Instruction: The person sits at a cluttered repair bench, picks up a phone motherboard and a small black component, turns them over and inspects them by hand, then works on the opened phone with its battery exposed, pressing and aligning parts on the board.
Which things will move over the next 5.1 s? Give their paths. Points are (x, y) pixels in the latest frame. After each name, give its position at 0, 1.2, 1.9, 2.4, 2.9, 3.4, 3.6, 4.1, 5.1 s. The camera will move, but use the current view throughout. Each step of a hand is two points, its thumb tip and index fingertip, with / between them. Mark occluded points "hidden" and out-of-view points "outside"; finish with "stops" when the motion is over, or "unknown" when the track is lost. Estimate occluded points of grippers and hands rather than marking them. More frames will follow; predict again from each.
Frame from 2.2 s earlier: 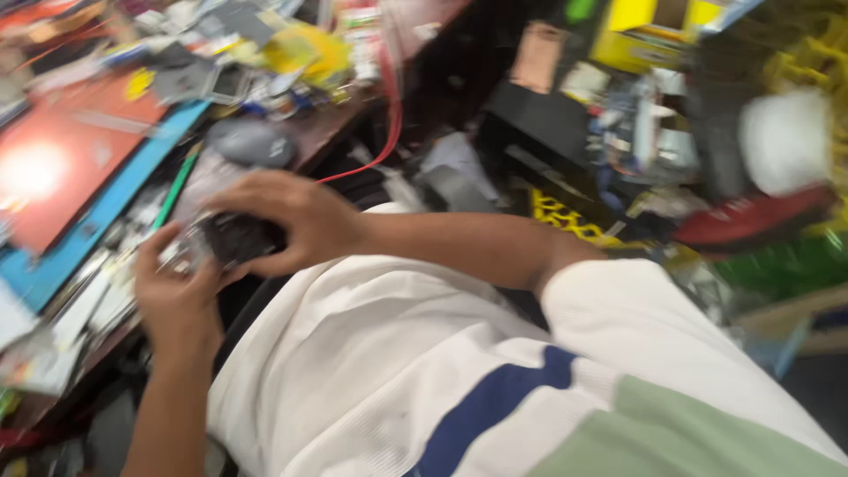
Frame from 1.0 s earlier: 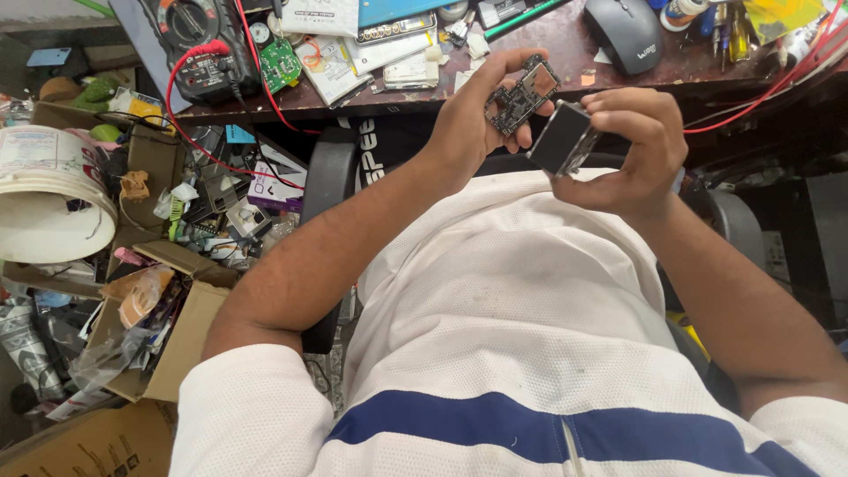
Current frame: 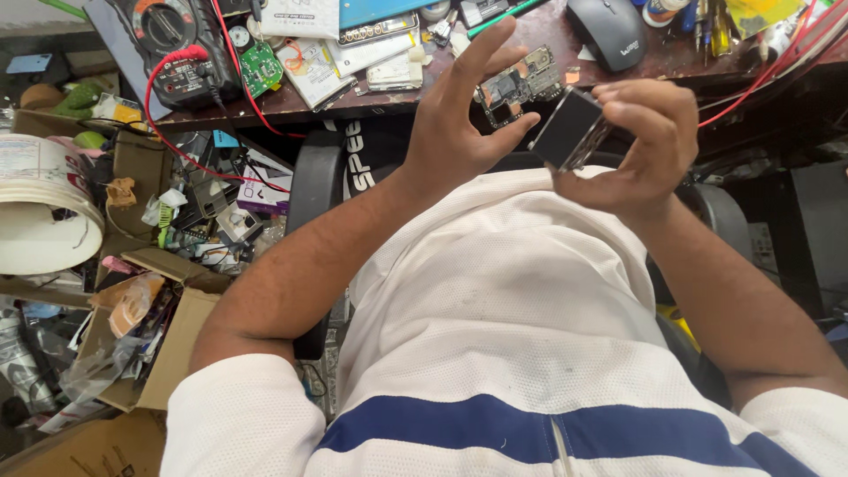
phone motherboard: (522, 86) (521, 91) (519, 97) (515, 109) (514, 132) (518, 169) (556, 219) (572, 245) (555, 223)
small black cooling fan: (571, 131) (579, 126) (577, 128) (571, 143) (578, 172) (596, 209) (648, 253) (700, 336) (673, 323)
left hand: (537, 123)/(507, 25) (538, 126)/(511, 45) (532, 130)/(517, 57) (528, 140)/(514, 70) (524, 164)/(506, 119) (539, 200)/(497, 168) (546, 254)/(513, 235) (551, 290)/(528, 273) (524, 261)/(532, 253)
right hand: (548, 149)/(608, 109) (547, 148)/(619, 109) (541, 140)/(620, 107) (539, 150)/(616, 118) (548, 176)/(629, 151) (553, 223)/(649, 194) (600, 264)/(690, 208) (623, 369)/(652, 306) (674, 368)/(620, 329)

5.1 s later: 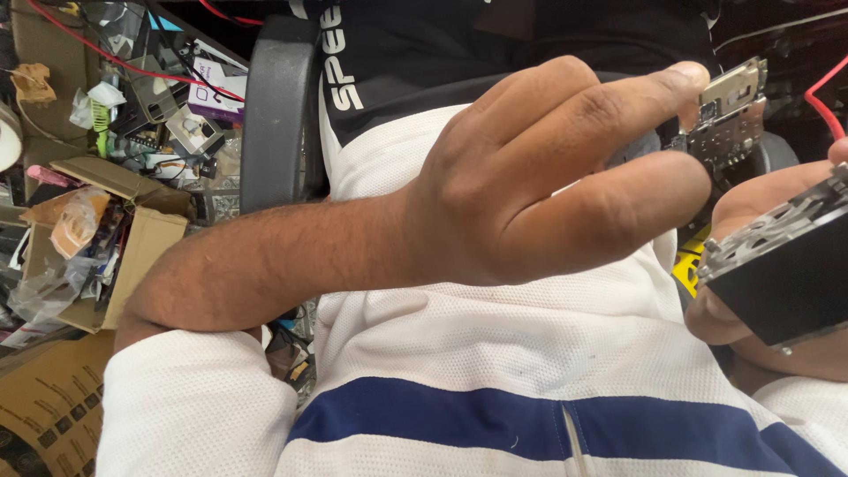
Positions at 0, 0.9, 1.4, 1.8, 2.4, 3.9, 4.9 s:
phone motherboard: (713, 126) (712, 139) (703, 146) (694, 153) (692, 158) (702, 118) (750, 7)
small black cooling fan: (784, 265) (791, 275) (783, 287) (782, 279) (781, 279) (774, 232) (795, 202)
left hand: (631, 183)/(675, 171) (645, 216)/(659, 191) (643, 217)/(662, 208) (636, 205)/(655, 216) (636, 208)/(640, 224) (623, 188)/(656, 179) (686, 93)/outside
right hand: (784, 320)/(699, 267) (796, 314)/(714, 291) (796, 333)/(714, 286) (788, 348)/(710, 282) (771, 360)/(705, 271) (711, 356)/(709, 222) (682, 257)/outside

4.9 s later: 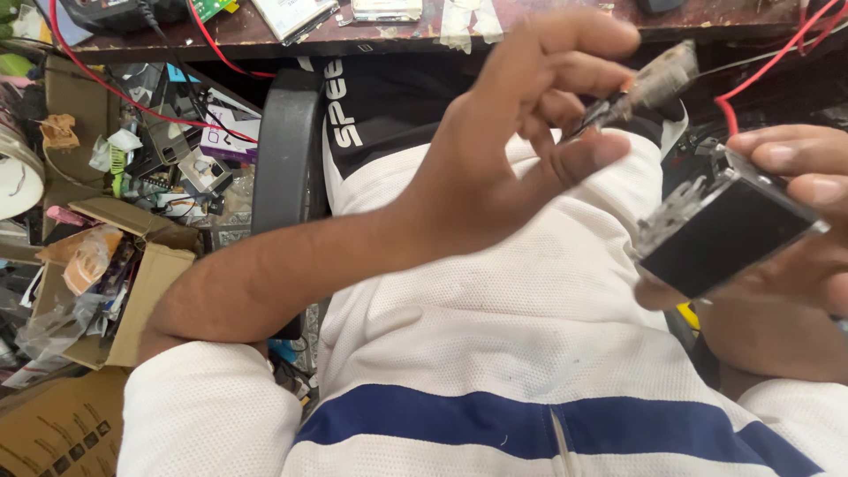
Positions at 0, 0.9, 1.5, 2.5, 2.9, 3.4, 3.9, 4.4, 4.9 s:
phone motherboard: (643, 90) (573, 82) (544, 121) (799, 407) outside outside outside outside outside
small black cooling fan: (722, 225) (593, 146) (605, 164) (596, 165) (593, 165) (573, 159) (583, 163) (601, 166) (598, 173)
left hand: (610, 147)/(603, 57) (524, 69)/(573, 41) (518, 85)/(561, 60) outside outside outside outside outside outside
right hand: (644, 276)/(814, 192) (576, 164)/(660, 151) (575, 176)/(660, 151) (577, 173)/(671, 132) (557, 193)/(640, 146) (546, 186)/(626, 132) (555, 189)/(642, 135) (572, 189)/(667, 139) (565, 192)/(666, 145)

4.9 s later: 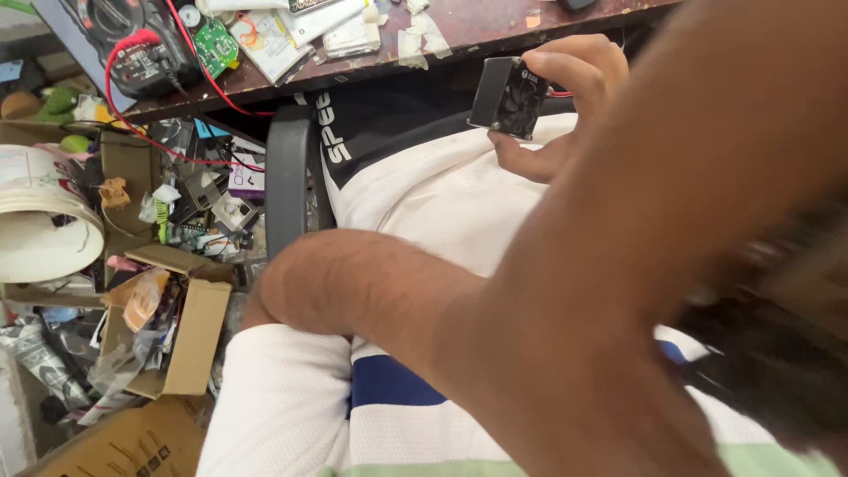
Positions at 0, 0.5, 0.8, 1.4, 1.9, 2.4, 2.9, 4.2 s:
phone motherboard: (768, 331) (444, 173) (452, 196) (473, 228) (469, 218) (481, 212) (479, 208) (476, 206)
small black cooling fan: (507, 98) (524, 150) (523, 224) (543, 241) (548, 235) (532, 222) (525, 218) (551, 216)
left hand: (819, 337)/(845, 214) (429, 117)/(456, 125) (441, 168)/(479, 153) (472, 183)/(504, 183) (471, 176)/(509, 176) (478, 179)/(508, 166) (479, 176)/(509, 163) (473, 168)/(508, 173)
right hand: (495, 126)/(540, 57) (523, 182)/(575, 100) (517, 245)/(569, 201) (528, 270)/(598, 243) (532, 256)/(605, 230) (516, 245)/(580, 211) (510, 249)/(579, 216) (521, 243)/(607, 213)

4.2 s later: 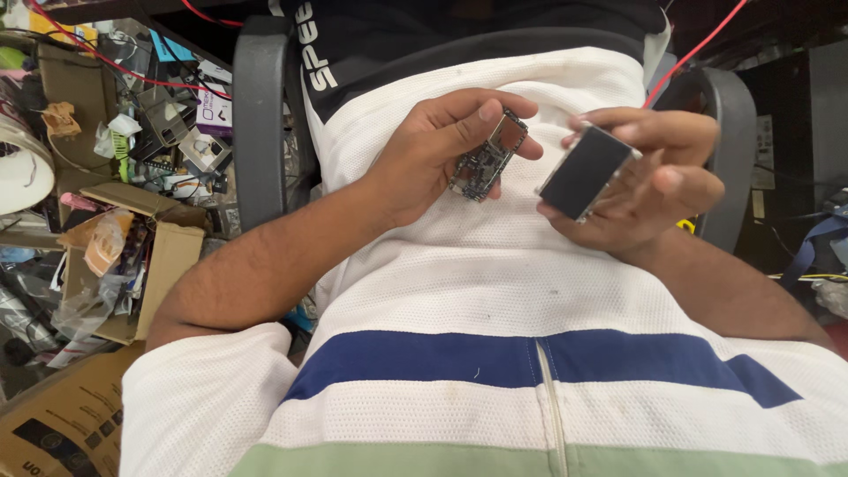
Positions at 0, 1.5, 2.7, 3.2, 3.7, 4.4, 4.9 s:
phone motherboard: (489, 155) (497, 143) (490, 119) (489, 116) (488, 116) (503, 116) (506, 122)
small black cooling fan: (586, 172) (581, 169) (595, 165) (571, 198) (575, 194) (567, 172) (575, 166)
left hand: (491, 104)/(531, 115) (495, 139)/(526, 91) (462, 118)/(498, 36) (463, 105)/(498, 37) (465, 104)/(501, 36) (479, 156)/(499, 40) (508, 150)/(498, 45)
right hand: (539, 205)/(670, 172) (533, 198)/(659, 171) (542, 193)/(663, 178) (531, 236)/(636, 213) (533, 228)/(639, 215) (520, 197)/(634, 175) (527, 194)/(650, 169)

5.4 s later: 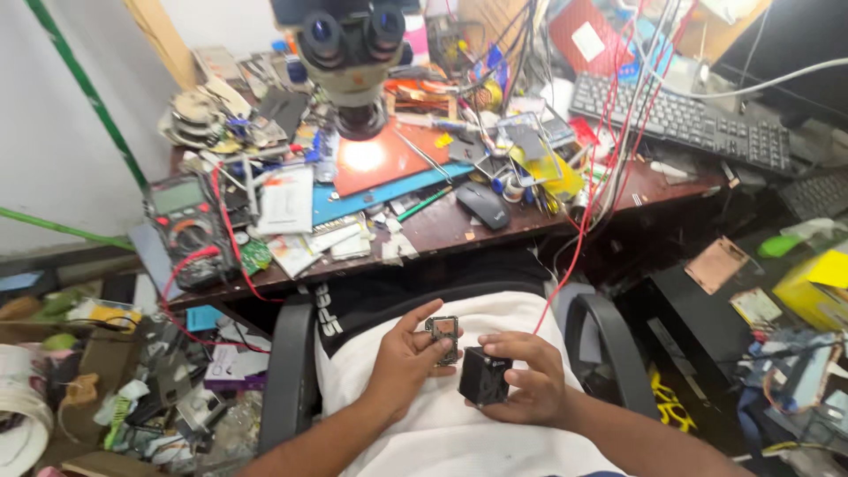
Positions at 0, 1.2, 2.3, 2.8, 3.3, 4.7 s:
phone motherboard: (443, 339) (443, 349) (454, 344) (455, 342) (457, 342) (462, 343)
small black cooling fan: (485, 376) (480, 379) (488, 365) (490, 353) (484, 361) (483, 353)
left hand: (447, 343)/(439, 305) (452, 356)/(457, 345) (456, 353)/(463, 335) (459, 357)/(464, 341) (459, 362)/(464, 344) (463, 370)/(467, 349)
right hand: (468, 399)/(507, 369) (460, 407)/(495, 369) (472, 392)/(510, 351) (472, 378)/(517, 350) (471, 394)/(517, 342) (470, 379)/(510, 333)

